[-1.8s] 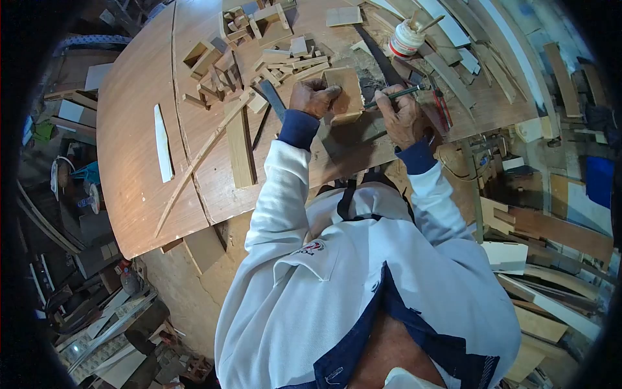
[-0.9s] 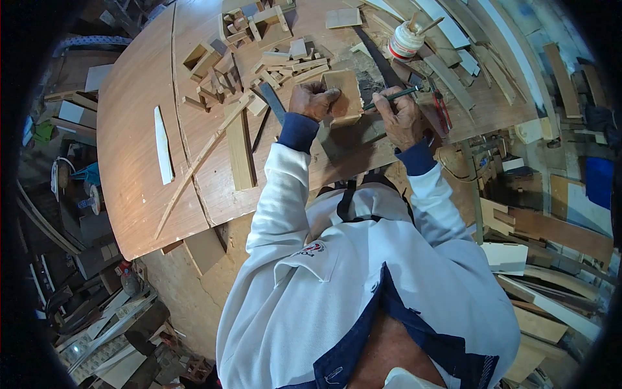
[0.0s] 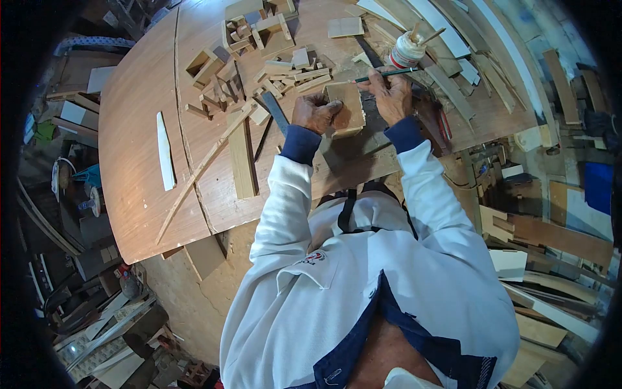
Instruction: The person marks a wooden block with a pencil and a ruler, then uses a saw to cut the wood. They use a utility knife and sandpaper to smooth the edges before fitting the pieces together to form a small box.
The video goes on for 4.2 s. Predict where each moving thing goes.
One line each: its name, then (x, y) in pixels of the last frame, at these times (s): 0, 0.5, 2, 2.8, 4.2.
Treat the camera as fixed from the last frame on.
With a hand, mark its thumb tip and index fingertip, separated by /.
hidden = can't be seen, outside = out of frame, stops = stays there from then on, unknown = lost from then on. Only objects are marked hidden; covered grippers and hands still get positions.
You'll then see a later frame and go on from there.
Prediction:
green pencil: (389, 73) (386, 71) (411, 98) hidden (387, 97)
thin square wood panel: (346, 105) (346, 105) (341, 96) (286, 125) (326, 104)
small open wooden box: (347, 132) (346, 132) (346, 129) (344, 82) (317, 29)
left hand: (341, 101)/(337, 109) (341, 102)/(336, 110) (336, 100)/(335, 106) (276, 130)/(279, 136) (315, 117)/(317, 122)
right hand: (372, 70)/(371, 76) (368, 70)/(370, 77) (401, 81)/(390, 84) (356, 72)/(366, 75) (375, 85)/(374, 84)

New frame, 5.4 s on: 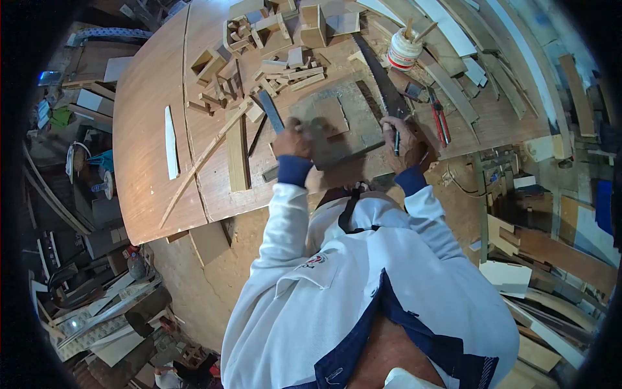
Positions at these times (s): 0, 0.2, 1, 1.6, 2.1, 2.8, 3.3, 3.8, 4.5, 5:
green pencil: (397, 141) (404, 145) (391, 147) (362, 127) stops
thin square wood panel: (328, 115) (343, 110) stops
metal try square ruler: (272, 115) (278, 127) (281, 135) (328, 109) (325, 103) (325, 99) stops
left hand: (305, 131)/(297, 128) (284, 159)/(278, 153) (289, 188)/(285, 176) (324, 159)/(323, 146) (340, 158)/(334, 119) (336, 151)/(330, 115) (335, 148)/(329, 111) (334, 147)/(331, 109) (335, 147)/(333, 113) (334, 147)/(332, 120)
right hand: (386, 125)/(385, 119) (394, 132)/(392, 127) (380, 135)/(381, 129) (351, 135)/(352, 123) (352, 131)/(349, 122) stops

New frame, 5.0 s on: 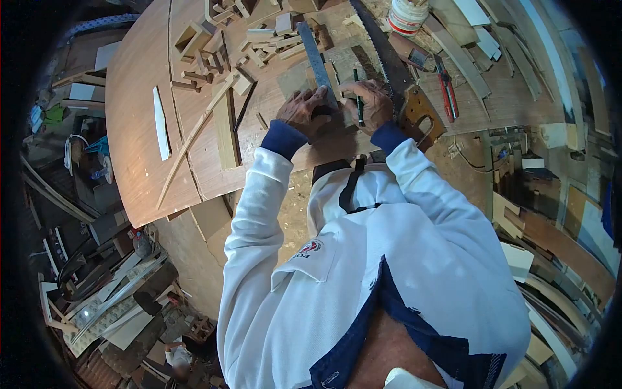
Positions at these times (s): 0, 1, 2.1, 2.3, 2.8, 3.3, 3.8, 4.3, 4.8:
left hand: (327, 119)/(324, 90) (323, 120)/(314, 76) (326, 119)/(316, 74) (326, 120)/(320, 74) (326, 120)/(323, 71) (329, 121)/(322, 63) unknown

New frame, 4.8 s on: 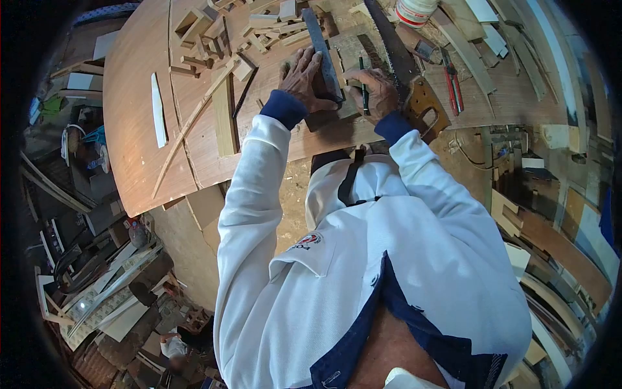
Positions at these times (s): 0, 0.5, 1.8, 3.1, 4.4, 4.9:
green pencil: (363, 86) (364, 86) (364, 86) (365, 58) (375, 84) (357, 45)
right hand: (352, 86)/(348, 76) (353, 86)/(348, 76) (351, 86)/(348, 76) (344, 53)/(347, 48) (353, 78)/(352, 80) (338, 53)/(351, 54)

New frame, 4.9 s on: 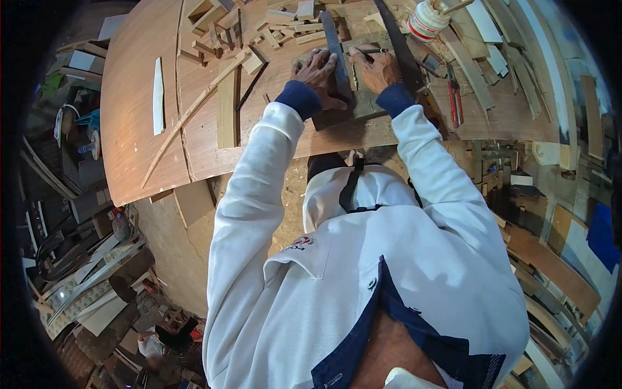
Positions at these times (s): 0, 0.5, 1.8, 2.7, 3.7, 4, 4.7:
green pencil: (369, 52) (376, 85) (380, 105) (330, 86) hidden hidden hidden
metal try square ruler: (335, 53) (336, 54) (336, 53) (280, 75) (284, 62) stops
red utility knife: (454, 96) (454, 96) (454, 96) (454, 96) (454, 96) (457, 99) (468, 108)
left hand: (342, 107)/(334, 54) (342, 107)/(334, 54) (343, 106)/(335, 55) (282, 126)/(284, 110) (335, 95)/(329, 61) (338, 92)/(337, 60) (337, 94)/(335, 61)
right hand: (351, 57)/(362, 60) (360, 84)/(361, 87) (366, 100)/(366, 96) (322, 105)/(340, 112) (455, 135)/(461, 126) (461, 116)/(468, 114) (463, 116)/(469, 116)

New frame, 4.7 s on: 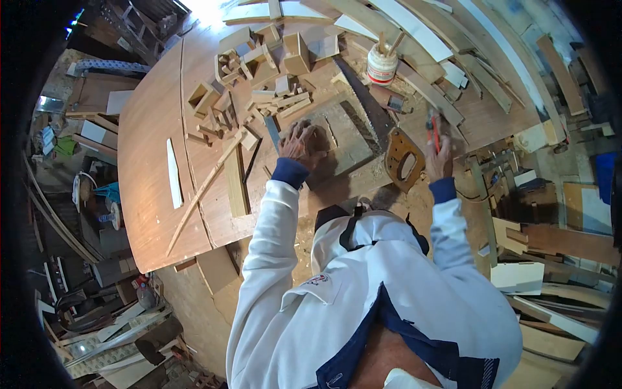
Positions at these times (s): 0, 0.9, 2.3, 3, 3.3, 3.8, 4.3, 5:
red utility knife: (435, 131) (339, 150) (336, 146) (333, 145) (336, 143) (335, 144) (336, 147) (349, 156)
right hand: (432, 140)/(440, 138) (350, 159)/(343, 138) (351, 161)/(344, 141) (350, 163)/(341, 140) (357, 165)/(342, 140) (354, 168)/(344, 141) (358, 171)/(348, 143) (364, 172)/(357, 146)

